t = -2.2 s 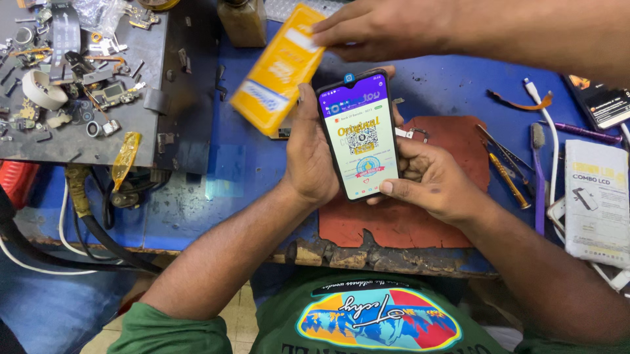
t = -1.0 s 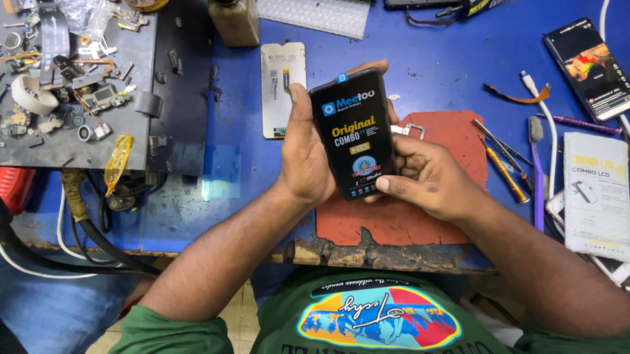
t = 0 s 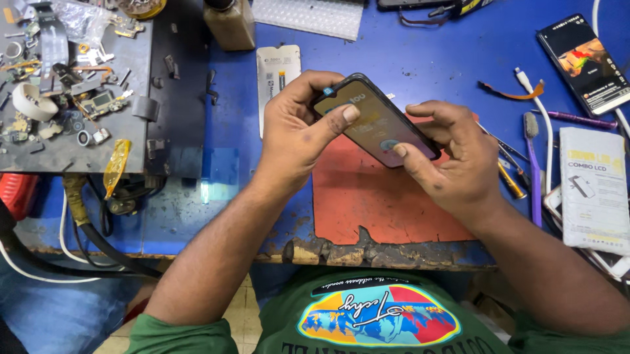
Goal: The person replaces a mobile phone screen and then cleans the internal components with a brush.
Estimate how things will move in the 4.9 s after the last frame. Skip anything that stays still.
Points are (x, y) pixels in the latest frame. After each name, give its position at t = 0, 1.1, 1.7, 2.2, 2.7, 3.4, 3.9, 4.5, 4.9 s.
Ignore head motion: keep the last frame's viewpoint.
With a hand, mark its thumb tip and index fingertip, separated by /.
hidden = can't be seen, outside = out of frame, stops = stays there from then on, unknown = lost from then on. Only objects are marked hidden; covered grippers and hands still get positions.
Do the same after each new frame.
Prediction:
black smartphone with printed screen film: (377, 122) (373, 140) (367, 144) (368, 145) (370, 148) (363, 144) (358, 129) (371, 88) (318, 41)
left hand: (355, 111)/(347, 84) (367, 124)/(364, 101) (367, 125)/(367, 103) (367, 125)/(366, 103) (370, 129)/(370, 106) (363, 121)/(361, 99) (326, 88)/(343, 84) (293, 72)/(289, 42) (270, 62)/(264, 36)
right hand: (400, 147)/(421, 110) (397, 161)/(411, 121) (397, 163)/(409, 122) (397, 165)/(411, 115) (398, 170)/(409, 116) (398, 162)/(408, 107) (383, 172)/(373, 149) (425, 88)/(418, 78) (366, 26)/(362, 24)

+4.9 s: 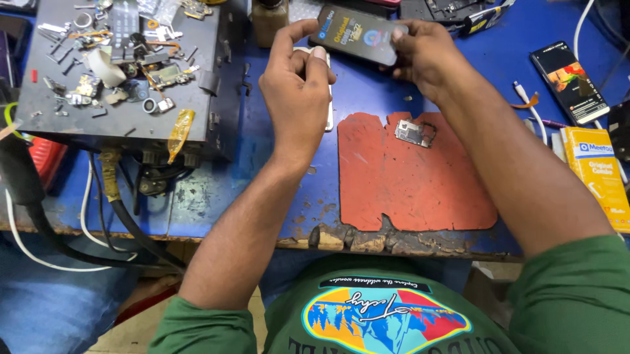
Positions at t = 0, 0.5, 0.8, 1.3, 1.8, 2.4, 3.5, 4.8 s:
black smartphone with printed screen film: (357, 35) (358, 27) (379, 27) stops
purple toothbrush: (531, 128) (531, 128) (531, 128) (531, 128) (567, 140) (442, 150) (436, 117) (434, 125)
small phone circuit board: (414, 133) (414, 133) (414, 133) (422, 127) (415, 170) (411, 161) (398, 156) (396, 153)
left hand: (319, 49)/(316, 24) (315, 45)/(312, 20) (330, 55)/(331, 35) (408, 143)/(427, 115) (412, 164)/(428, 141) (408, 108)/(421, 101) (371, 159)/(388, 152) (371, 140)/(384, 130)
right hand: (393, 29)/(387, 28) (410, 27)/(405, 11) (464, 17)/(464, 18) (548, 118)/(545, 108) (528, 152)/(537, 135) (434, 153)/(422, 150) (431, 162)/(427, 155) (437, 165)/(430, 160)

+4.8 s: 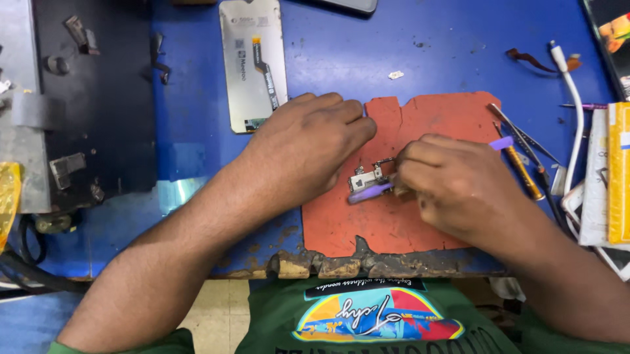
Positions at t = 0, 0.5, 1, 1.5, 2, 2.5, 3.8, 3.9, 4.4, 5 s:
purple toothbrush: (429, 171) (441, 163) (455, 155) (427, 168) (443, 165) (462, 160) (449, 156) (450, 156) (451, 159) (447, 162)
left hand: (343, 150)/(362, 137) (346, 151)/(362, 141) (350, 148)/(358, 146) (353, 156)/(360, 144) (355, 149)/(359, 143) (348, 148)/(358, 143) (351, 148)/(357, 148) stops
right hand: (431, 181)/(423, 178) (432, 178)/(425, 177) (428, 174)/(423, 171) (434, 190)/(425, 178) (431, 186)/(422, 174) (438, 186)/(417, 171) (442, 172)/(433, 172) (439, 177)/(427, 174) stops

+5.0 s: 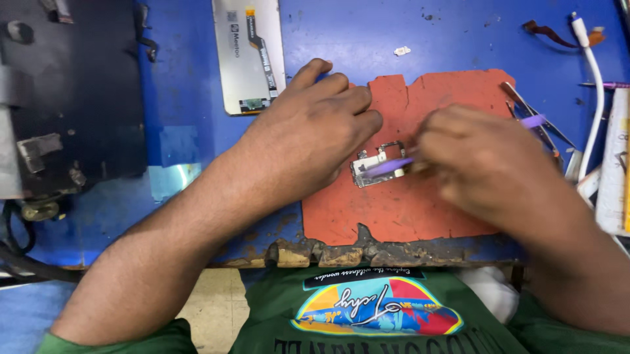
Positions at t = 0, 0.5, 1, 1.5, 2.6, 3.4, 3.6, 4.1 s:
purple toothbrush: (453, 148) (441, 157) (462, 151) (468, 143) (463, 145) (441, 157) (449, 149) (471, 138)

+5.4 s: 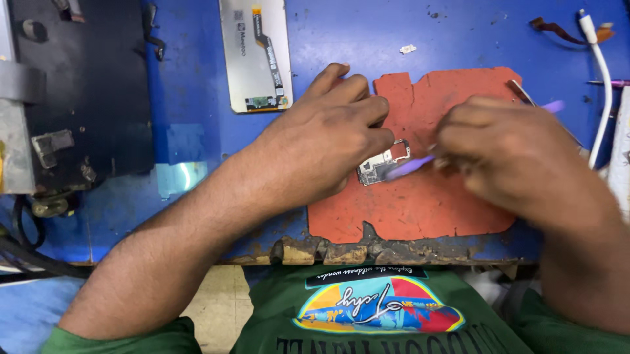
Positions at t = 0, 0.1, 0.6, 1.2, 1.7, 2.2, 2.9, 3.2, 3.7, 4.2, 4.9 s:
purple toothbrush: (472, 141) (461, 144) (471, 140) (462, 137) (472, 137) (444, 146) (452, 149) (449, 150) (471, 140) (455, 140) (505, 126)
left hand: (353, 149)/(377, 147) (353, 149)/(380, 147) (355, 146)/(392, 145) (351, 147)/(377, 144) (355, 147)/(379, 143) (356, 144)/(392, 138) (351, 155)/(375, 146) (349, 148)/(374, 143) (351, 150)/(374, 146) (352, 150)/(376, 143) (348, 150)/(369, 147)
right hand: (448, 165)/(444, 160) (451, 169)/(440, 161) (446, 167)/(425, 155) (444, 157)/(434, 152) (436, 165)/(421, 150) (436, 166)/(426, 159) (445, 172)/(430, 162) (441, 170)/(426, 162) (441, 165)/(420, 154) (440, 164)/(430, 158) (476, 130)/(483, 120)

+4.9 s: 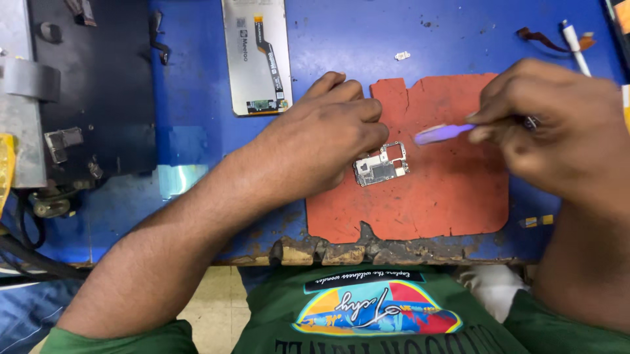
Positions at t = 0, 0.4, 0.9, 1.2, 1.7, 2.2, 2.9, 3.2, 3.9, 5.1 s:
purple toothbrush: (497, 122) (498, 84) (449, 118) (430, 124) (432, 113) (439, 117) (445, 121) (449, 115) (413, 142) (435, 116)
small phone circuit board: (381, 164) (382, 164) (370, 181) (372, 172) (374, 169) (374, 170) (377, 168) (378, 168) (375, 170) (372, 171)
left hand: (348, 148)/(369, 145) (367, 195)/(381, 140) (352, 160)/(370, 150) (351, 134)/(355, 134) (348, 159)/(366, 150) (345, 158)/(364, 150) (344, 156)/(362, 147) (342, 155)/(360, 146) (345, 157)/(366, 142) (354, 145)/(358, 124)
right hand: (469, 127)/(476, 116) (471, 97)/(488, 76) (452, 112)/(451, 116) (431, 137)/(419, 140) (424, 127)/(416, 133) (429, 145)/(418, 139) (437, 147)/(432, 140) (442, 149)/(429, 139) (424, 155)/(406, 143) (425, 145)/(412, 137)

